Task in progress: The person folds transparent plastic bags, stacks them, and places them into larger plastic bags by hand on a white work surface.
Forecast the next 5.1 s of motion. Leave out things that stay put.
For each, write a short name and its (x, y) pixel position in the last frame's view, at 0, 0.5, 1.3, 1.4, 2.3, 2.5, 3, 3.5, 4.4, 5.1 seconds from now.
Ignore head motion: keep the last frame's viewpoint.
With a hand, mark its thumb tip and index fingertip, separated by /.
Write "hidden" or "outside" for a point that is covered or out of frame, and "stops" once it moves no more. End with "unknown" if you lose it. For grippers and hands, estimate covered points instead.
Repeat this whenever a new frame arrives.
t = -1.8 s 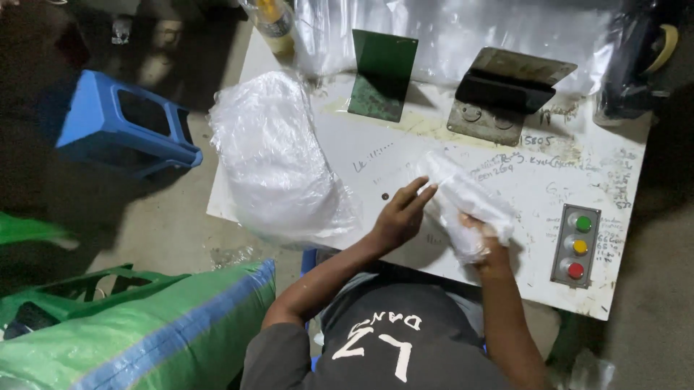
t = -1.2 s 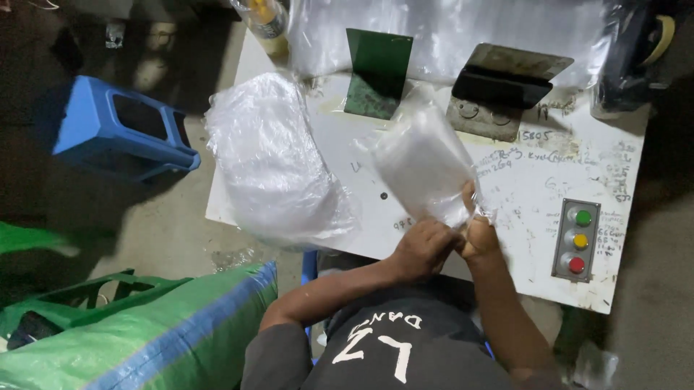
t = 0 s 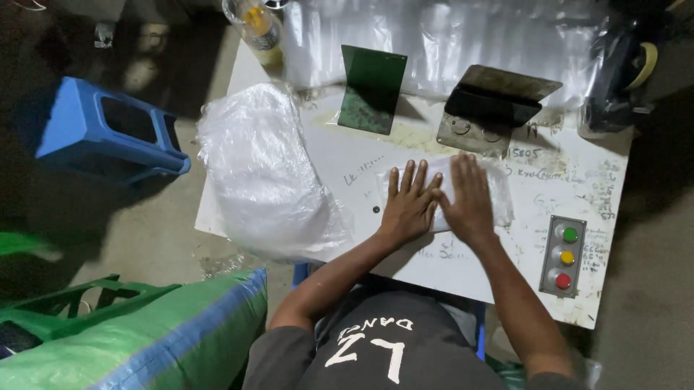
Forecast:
folded packet of clear plastic bags: (455, 193) (422, 230) (415, 264) (409, 253) (397, 194) (395, 195) (395, 191) (398, 192) outside hidden
left hand: (434, 200)/(441, 174) (415, 210)/(415, 195) (412, 236)/(407, 237) (404, 226)/(399, 227) (403, 218)/(404, 210) (402, 220)/(403, 213) (406, 217)/(405, 209) (426, 223)/(427, 222) outside (460, 251)/(448, 252)
right hand: (428, 192)/(451, 158) (432, 220)/(438, 206) (459, 229)/(459, 226) (530, 184)/(529, 179) (609, 138)/(613, 139) (662, 131)/(660, 123) (640, 119)/(629, 126) (441, 205)/(448, 218) outside (620, 274)/(630, 269)

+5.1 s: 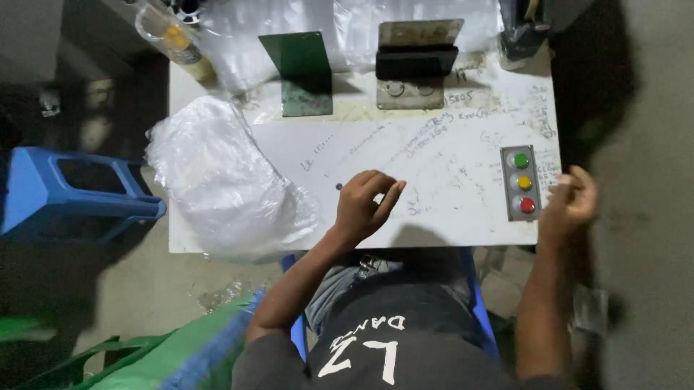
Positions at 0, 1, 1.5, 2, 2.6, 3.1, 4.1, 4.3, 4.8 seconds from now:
stack of clear plastic bags: (271, 30) (271, 30) (277, 30) (303, 87) (380, 192) (377, 161) (372, 185) (366, 186) (372, 205)
stack of clear plastic bags: (418, 13) (418, 13) outside (469, 95) (448, 108) stops
left hand: (404, 187)/(396, 193) (202, 47)/(243, 76) (251, 34)/(235, 50) (307, 128)/(291, 112) (352, 172)/(354, 182) (347, 171)/(358, 171) (345, 169)/(339, 167) (351, 178)/(341, 169) (245, 212)/(243, 217)
right hand: (567, 181)/(574, 175) outside/(484, 6) (472, 37)/(491, 28) (462, 192)/(467, 139) (415, 159)/(402, 171) (404, 161)/(392, 161) (383, 191)/(382, 172) (371, 191)/(370, 178) (378, 204)/(375, 192)

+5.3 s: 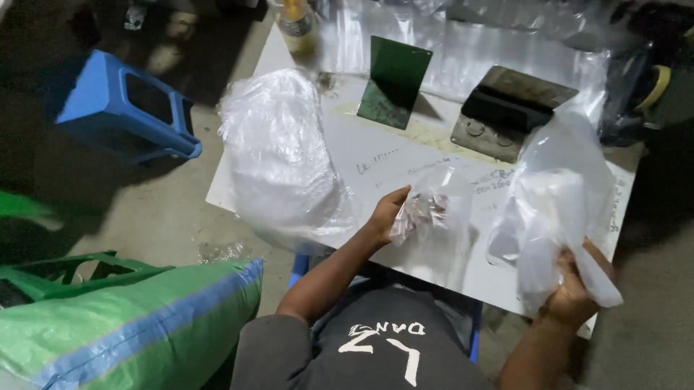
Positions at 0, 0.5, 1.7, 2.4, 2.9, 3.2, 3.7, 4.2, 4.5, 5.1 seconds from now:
stack of clear plastic bags: (558, 238) (470, 235) (451, 192) (402, 190) (415, 174) (415, 177) (413, 180) (407, 177) stops
stack of clear plastic bags: (558, 163) (558, 163) (558, 163) (558, 163) (558, 163) (558, 163) (558, 163) (546, 207) (490, 287) (414, 314)
single clear plastic bag: (434, 222) (424, 198) (451, 186) (402, 192) (422, 171) (424, 176) (430, 182) (420, 180) stops
left hand: (408, 185)/(437, 195) (406, 182)/(402, 175) (442, 211)/(444, 209) (407, 196)/(413, 179) (408, 166)/(408, 145) (402, 172)/(399, 148) (387, 174)/(377, 150) (485, 228)/(480, 167) (431, 300)/(444, 289) (417, 287)/(428, 278)
right hand: (557, 251)/(577, 243) (477, 250)/(471, 229) (449, 219)/(450, 206) (421, 176)/(411, 171) (430, 160)/(427, 137) (387, 181)/(409, 147) (627, 181)/(628, 185) (528, 252)/(529, 235) (499, 296)/(507, 262) (426, 305)/(406, 295)

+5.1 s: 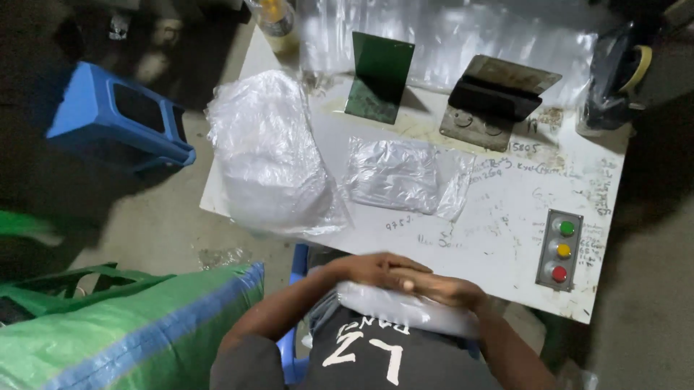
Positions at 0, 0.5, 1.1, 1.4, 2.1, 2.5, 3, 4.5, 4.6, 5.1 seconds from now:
stack of clear plastic bags: (403, 305) (423, 203) (408, 179) (402, 177) (411, 207) (413, 215) (540, 222) (452, 217) (456, 199) (421, 172)
single clear plastic bag: hidden hidden hidden hidden hidden (279, 177) (438, 196) (435, 188) (447, 188) (421, 170)
left hand: (408, 279)/(420, 270) (377, 227)/(380, 183) (384, 175)/(381, 146) (382, 166)/(370, 140) (379, 204)/(374, 184) (282, 198)/(268, 200) (424, 188)/(428, 202) (410, 196)/(423, 179) (418, 206)/(426, 195) (450, 236)/(449, 234)
right hand: (419, 297)/(400, 288) (456, 226)/(431, 209) (351, 172)/(356, 142) (396, 170)/(420, 142) (420, 223)/(424, 206) (420, 226)/(421, 204) (528, 221)/(556, 240) (443, 223)/(449, 206) (457, 208)/(458, 208) (458, 199)/(449, 199)

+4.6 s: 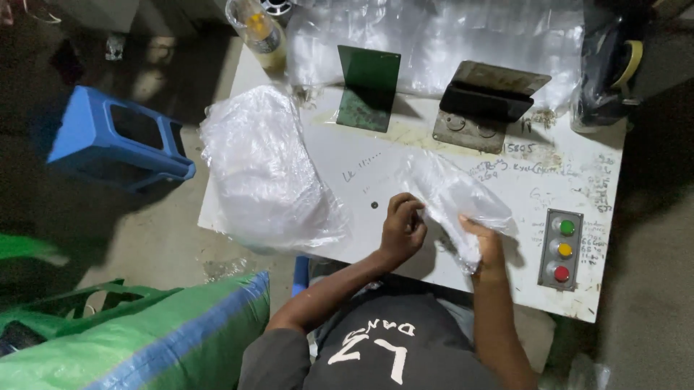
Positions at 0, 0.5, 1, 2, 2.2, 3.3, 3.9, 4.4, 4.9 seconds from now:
stack of clear plastic bags: (458, 204) (419, 179) (421, 207) (425, 215) (424, 228) (408, 205) (402, 191) (412, 199) (424, 231)
single clear plastic bag: (447, 195) (419, 179) (425, 207) (425, 211) (424, 226) (408, 205) (402, 191) (412, 199) (424, 231)
left hand: (419, 216)/(426, 205) (453, 245)/(452, 243) (437, 261)/(435, 226) (411, 228)/(408, 217) (419, 216)/(417, 200) (402, 211)/(400, 205) (419, 209)/(419, 204) (438, 216)/(438, 212) (400, 192)/(397, 196)
right hand: (459, 215)/(460, 214) (459, 205)/(451, 205) (490, 179)/(495, 169) (419, 225)/(420, 208) (430, 211)/(435, 198) (613, 121)/(615, 118) (618, 123)/(618, 123) (445, 204)/(451, 199) (408, 211)/(419, 181)

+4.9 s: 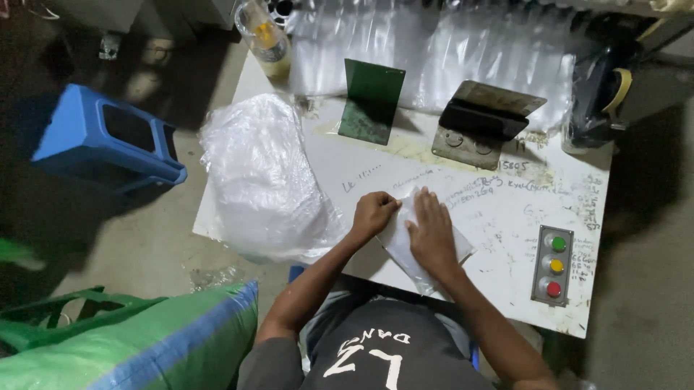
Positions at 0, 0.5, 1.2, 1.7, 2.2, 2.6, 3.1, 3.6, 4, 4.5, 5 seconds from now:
stack of clear plastic bags: (423, 241) (431, 252) hidden hidden hidden hidden hidden hidden hidden hidden hidden
single clear plastic bag: (423, 241) (431, 252) hidden hidden hidden hidden hidden hidden hidden hidden hidden
stack of clear plastic bags: (358, 49) (358, 49) (358, 49) (358, 49) (358, 49) (358, 49) (358, 49) (373, 33) (351, 45) (421, 223) (425, 195)
stack of clear plastic bags: (501, 65) (501, 65) (501, 65) (501, 65) (501, 65) (501, 65) (501, 65) (523, 58) (558, 150) (538, 189) (538, 189)
left hand: (400, 201)/(396, 205) (417, 237)/(410, 222) (443, 231)/(439, 230) (438, 232)/(435, 227) (404, 203)/(405, 206) (289, 84)/(303, 103) (293, 32)/(316, 68) (341, 27)/(328, 34) (342, 85)/(325, 81) (401, 189)/(400, 191) (414, 180)/(405, 176)
right hand: (407, 221)/(420, 191) (426, 253)/(442, 225) (532, 367)/(564, 373) (630, 343)/(629, 352) (418, 201)/(421, 197) (545, 138)/(555, 142) (544, 53)/(563, 70) (541, 89)/(559, 87) (544, 199)/(544, 180) (477, 206)/(458, 191) (440, 178)/(441, 176)

